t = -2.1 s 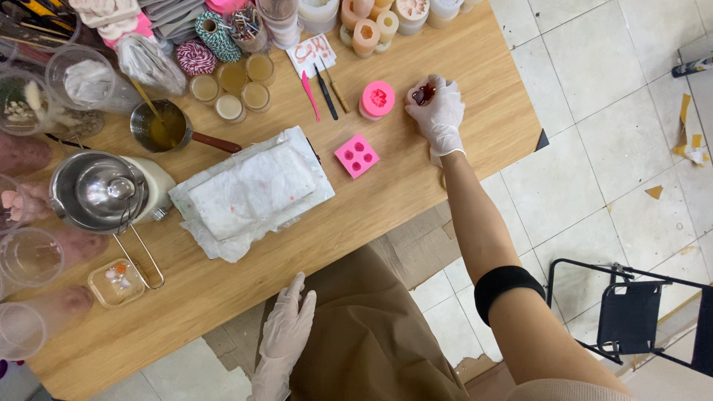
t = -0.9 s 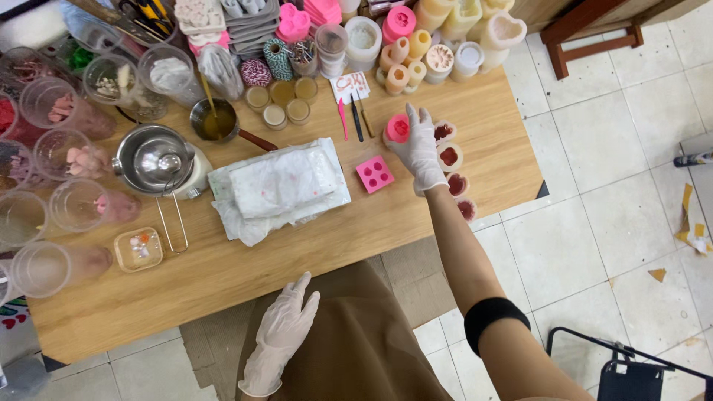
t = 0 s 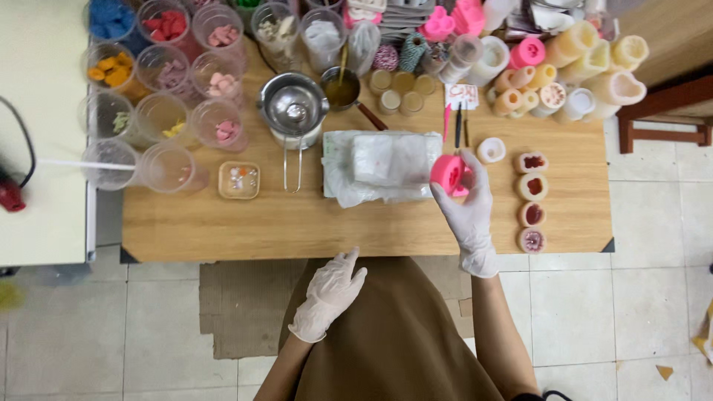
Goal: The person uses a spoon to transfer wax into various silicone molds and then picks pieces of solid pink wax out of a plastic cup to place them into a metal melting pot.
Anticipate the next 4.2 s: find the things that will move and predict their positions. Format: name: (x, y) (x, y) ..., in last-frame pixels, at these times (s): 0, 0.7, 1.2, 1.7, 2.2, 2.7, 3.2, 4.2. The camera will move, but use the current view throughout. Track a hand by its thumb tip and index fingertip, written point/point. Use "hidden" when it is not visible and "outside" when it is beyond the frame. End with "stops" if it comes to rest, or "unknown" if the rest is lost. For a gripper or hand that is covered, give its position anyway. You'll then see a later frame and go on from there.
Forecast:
round pink silicone mold: (449, 173) (375, 152) stops
clear plastic cup of pink wax chunks: (221, 33) (221, 33) (221, 33) (221, 33) (229, 53) outside (206, 101) (231, 134)
left hand: (362, 271)/(351, 249) (303, 267)/(290, 251) (298, 250)/(286, 236) (278, 254)/(269, 244) (204, 233)/(197, 215) (143, 126)/(179, 110) (167, 99)/(210, 85) (204, 126)/(245, 117)
right hand: (435, 189)/(463, 156) (378, 185)/(392, 150) (415, 171)/(418, 149) (319, 112)/(315, 102) (251, 52)/(261, 54) (215, 16)/(222, 8) (231, 119)/(232, 99) (233, 152)/(238, 123)

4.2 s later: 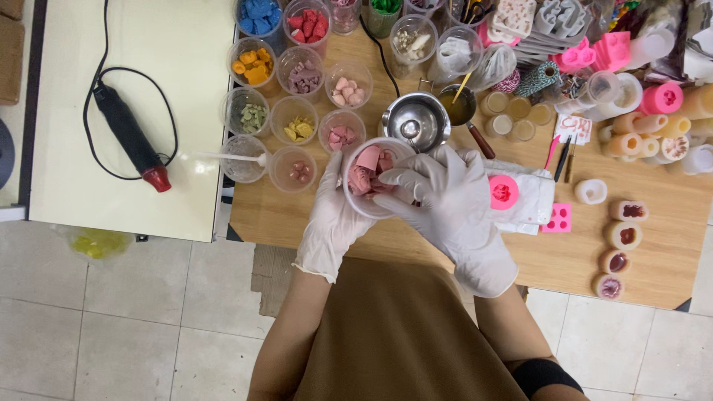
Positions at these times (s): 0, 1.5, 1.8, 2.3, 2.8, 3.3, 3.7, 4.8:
clear plastic cup of pink wax chunks: (377, 177) (301, 202) (306, 200) (292, 210) (297, 211) (298, 211) (296, 212) (308, 210)
pink wax piece: hidden (412, 120) (399, 123) (401, 133) stops
left hand: (338, 152)/(379, 148) (280, 180)/(307, 170) (284, 177)/(306, 172) (273, 189)/(292, 175) (276, 185)/(296, 174) (279, 187)/(296, 178) (281, 191)/(301, 182) (291, 188)/(311, 177)
right hand: (379, 199)/(391, 173) (419, 113)/(426, 107) (397, 119)/(401, 111) (445, 130)/(450, 131) (409, 163)/(425, 157) (399, 154)/(396, 159) (397, 155)/(399, 158) (409, 149)/(422, 162)

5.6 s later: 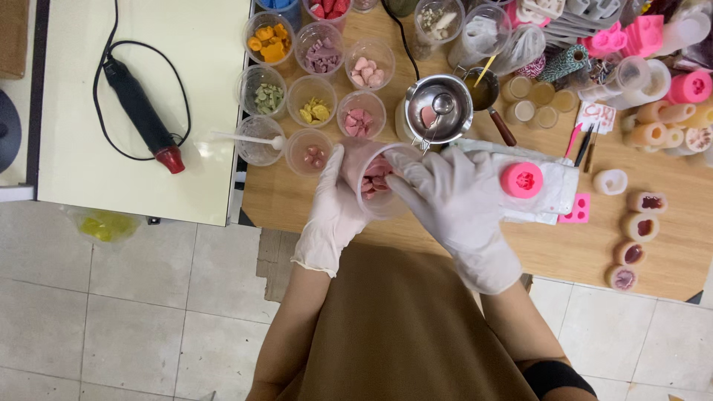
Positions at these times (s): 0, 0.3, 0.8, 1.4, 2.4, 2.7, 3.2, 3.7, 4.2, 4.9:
clear plastic cup of pink wax chunks: (384, 180) (377, 176) (352, 183) (362, 180) (394, 176) (395, 176) (388, 172) (370, 177) (366, 176) (381, 191)
pink wax piece: hidden (391, 178) hidden hidden (444, 121) stops
pink wax piece: hidden hidden hidden hidden hidden hidden (442, 151) (451, 92) (417, 100) (432, 112)
left hand: (338, 152)/(369, 146) (334, 148)/(371, 144) (313, 158)/(343, 151) (320, 155)/(354, 149) (357, 159)/(378, 158) (369, 163)/(380, 162) (350, 155)/(373, 150) (336, 164)/(365, 158) (328, 160)/(361, 151) (346, 167)/(361, 156)
right hand: (396, 180)/(401, 155) (403, 188)/(413, 168) (448, 121)/(466, 116) (425, 127)/(438, 122) (407, 185)/(421, 169) (405, 173)/(428, 170) (454, 155)/(441, 155) (446, 99)/(453, 90) (419, 96)/(424, 94) (406, 194)/(396, 174)

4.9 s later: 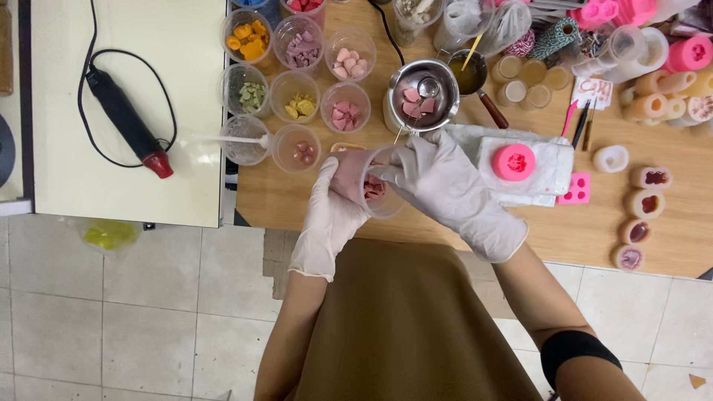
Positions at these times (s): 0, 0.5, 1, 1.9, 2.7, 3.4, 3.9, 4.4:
clear plastic cup of pink wax chunks: (372, 180) (376, 184) (358, 182) (349, 175) (372, 177) (373, 185) (362, 182) (351, 183)
pink wax piece: hidden (402, 153) (454, 82) hidden hidden hidden hidden hidden
pink wax piece: hidden hidden hidden hidden hidden hidden (387, 184) (419, 83)
left hand: (334, 159)/(350, 147) (337, 162)/(356, 155) (320, 164)/(348, 157) (307, 154)/(341, 144) (322, 159)/(363, 151) (324, 165)/(367, 158) (327, 162)/(362, 150) (323, 167)/(348, 154)
right hand: (394, 182)/(383, 162) (428, 154)/(420, 146) (465, 89)/(462, 86) (437, 87)/(435, 78) (383, 183)/(377, 169) (393, 199)/(389, 181) (404, 189)/(402, 177) (424, 76)/(425, 77)

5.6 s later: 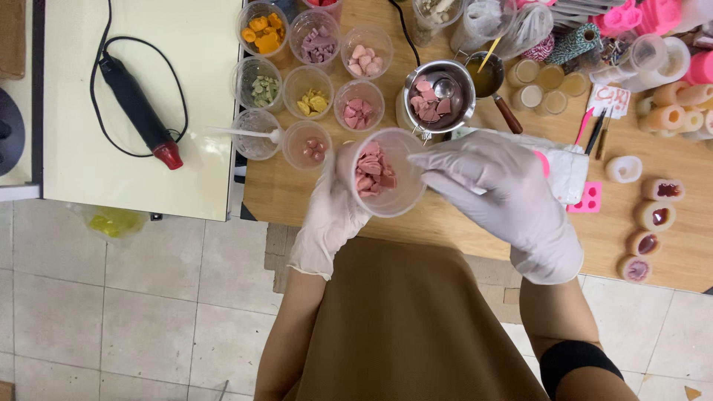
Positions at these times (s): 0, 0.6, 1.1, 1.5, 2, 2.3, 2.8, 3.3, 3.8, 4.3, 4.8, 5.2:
clear plastic cup of pink wax chunks: (384, 172) (406, 185) (371, 178) (356, 183) (362, 180) (367, 181) (404, 185) (420, 191) (408, 210) (392, 192) (379, 188) (371, 184)
pink wax piece: hidden hidden (450, 91) (432, 87) hidden hidden hidden hidden hidden hidden hidden hidden
pink wax piece: hidden hidden hidden hidden hidden hidden hidden hidden (424, 217) (471, 104) hidden hidden
left hand: (327, 153)/(366, 147) (358, 159)/(379, 155) (323, 155)/(361, 148) (311, 159)/(349, 151) (312, 157)/(348, 148) (313, 159)/(349, 149) (350, 169)/(369, 159) (376, 170)/(387, 163) (368, 186)/(399, 191) (345, 178)/(373, 177) (331, 179)/(358, 171) (321, 178)/(351, 169)
right hand: (433, 173)/(428, 154) (422, 196)/(423, 180) (457, 93)/(458, 84) (435, 86)/(435, 78) (431, 82)/(433, 78) (429, 59)/(437, 54) (399, 195)/(401, 167) (408, 205)/(402, 174) (411, 231)/(412, 213) (470, 112)/(469, 95) (440, 103)/(443, 101) (447, 112)/(457, 102)

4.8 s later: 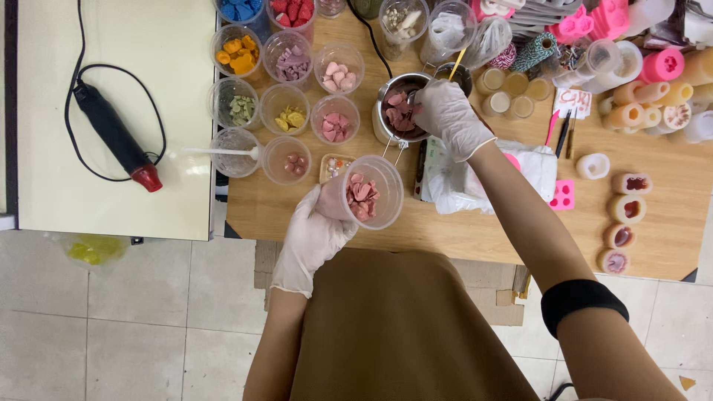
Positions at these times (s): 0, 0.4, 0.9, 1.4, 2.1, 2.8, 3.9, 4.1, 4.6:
clear plastic cup of pink wax chunks: (363, 193) (355, 189) (357, 189) (358, 185) (365, 185) (360, 186) (336, 109) (327, 92) (311, 78)
left hand: (316, 186)/(342, 177) (306, 186)/(335, 175) (309, 185)/(337, 173) (309, 183)/(336, 173) (315, 164)/(346, 151) (303, 147)/(371, 144) (302, 92)/(340, 71) (299, 72)/(325, 53) (261, 48)/(313, 33)
right hand: (419, 108)/(421, 106) (427, 117)/(435, 107) (426, 108)/(431, 104) (413, 112)/(426, 101) (449, 143)/(455, 121) (460, 168)/(460, 152) (449, 163)/(443, 139) (452, 163)/(445, 142) (440, 164)/(432, 144)

